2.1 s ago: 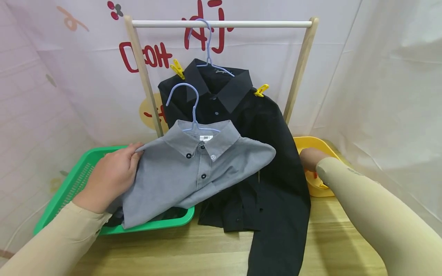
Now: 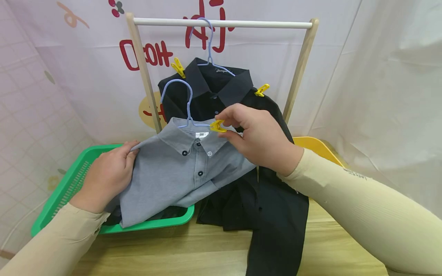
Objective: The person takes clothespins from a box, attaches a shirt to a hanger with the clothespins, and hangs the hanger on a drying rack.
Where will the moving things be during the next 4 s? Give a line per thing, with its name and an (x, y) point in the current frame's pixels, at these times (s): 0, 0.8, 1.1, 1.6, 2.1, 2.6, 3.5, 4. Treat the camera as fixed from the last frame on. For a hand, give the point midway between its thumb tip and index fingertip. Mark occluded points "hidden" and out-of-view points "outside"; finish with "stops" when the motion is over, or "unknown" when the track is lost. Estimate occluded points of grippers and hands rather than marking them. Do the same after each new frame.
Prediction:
light blue hanger: (189, 117) (189, 115) (190, 107) (191, 108) (194, 117) (188, 119) stops
yellow clothespin: (218, 126) (186, 133) (162, 135) (153, 137) (154, 137) (151, 135) stops
right hand: (221, 128) (188, 138) (162, 141) (150, 140) (152, 142) (227, 119) (312, 169) (316, 181)

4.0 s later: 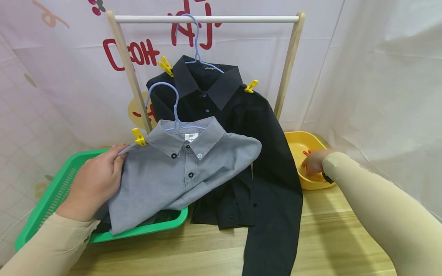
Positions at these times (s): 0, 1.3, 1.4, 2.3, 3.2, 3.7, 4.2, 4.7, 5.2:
red clothespin: hidden (313, 139) (313, 134) (285, 126) (244, 134) (239, 135) (239, 131) (237, 135) (235, 135)
right hand: (310, 174) (314, 144) (313, 139) (287, 129) (248, 133) (244, 133) (245, 127) (241, 133) (236, 133)

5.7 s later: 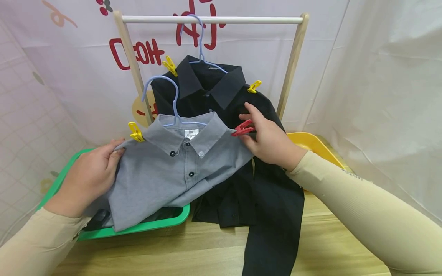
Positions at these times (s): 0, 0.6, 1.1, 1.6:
light blue hanger: (176, 114) (179, 114) (184, 113) (190, 114)
yellow clothespin: (136, 132) (139, 133) (143, 131) (151, 130)
red clothespin: (243, 129) (247, 130) (252, 129) (257, 131)
right hand: (243, 122) (246, 137) (250, 138) (255, 138)

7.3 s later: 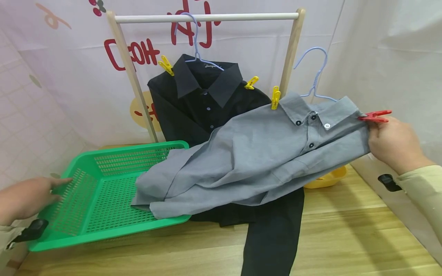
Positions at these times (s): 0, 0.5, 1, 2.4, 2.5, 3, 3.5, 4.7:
gray button-up shirt: (266, 156) (273, 156) (275, 157) (271, 161) (272, 161) (270, 158) (274, 156) (287, 157)
light blue hanger: (315, 85) (320, 84) (325, 81) (316, 86) (316, 86) (315, 87) (317, 86) (319, 88)
yellow clothespin: (276, 98) (282, 96) (286, 94) (279, 97) stops
red clothespin: (375, 117) (385, 114) (391, 114) (380, 119) (380, 119) (378, 119) (381, 121) (383, 122)
green plastic basket: (116, 195) (111, 195) (106, 195) (102, 196) stops
right hand: (379, 127) (388, 124) (398, 127) (383, 127) (383, 127) (381, 126) (385, 128) (385, 128)

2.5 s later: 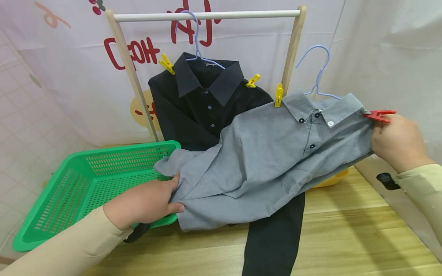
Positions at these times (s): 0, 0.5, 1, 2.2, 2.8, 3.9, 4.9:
gray button-up shirt: (273, 159) (271, 156) (275, 154) (288, 155) (287, 157) (282, 158) (285, 148)
light blue hanger: (316, 84) (315, 85) (317, 84) (319, 86) (318, 86) (320, 86) (347, 65)
yellow clothespin: (279, 96) (277, 96) (279, 95) (280, 97) (280, 97) (280, 97) (299, 75)
red clothespin: (381, 117) (379, 117) (381, 118) (383, 119) (383, 119) (383, 119) (411, 109)
left hand: (182, 193) (174, 198) (185, 174) (232, 174) (212, 184) (145, 97) (145, 100)
right hand: (383, 124) (382, 124) (385, 126) (385, 125) (386, 125) (385, 124) (413, 121)

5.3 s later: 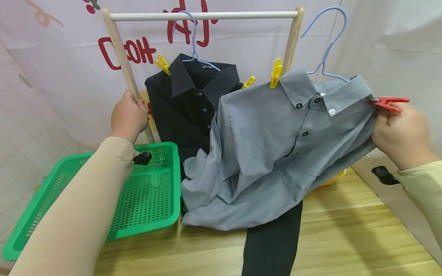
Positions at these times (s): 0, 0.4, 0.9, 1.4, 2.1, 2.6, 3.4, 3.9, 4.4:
gray button-up shirt: (273, 150) (272, 149) (266, 147) (275, 144) (259, 141) (239, 135) (222, 132) (215, 134) (216, 142)
light blue hanger: (323, 62) (332, 60) (325, 56) (348, 47) (308, 41) (257, 30) (207, 26) (189, 35) (193, 54)
yellow clothespin: (276, 74) (282, 70) (273, 67) (294, 57) (257, 51) (215, 45) (177, 47) (165, 55) (166, 66)
red clothespin: (389, 104) (394, 105) (386, 101) (403, 100) (371, 91) (328, 71) (273, 48) (251, 58) (248, 83)
right hand: (388, 109) (387, 110) (380, 101) (396, 109) (367, 100) (329, 81) (284, 65) (265, 70) (265, 88)

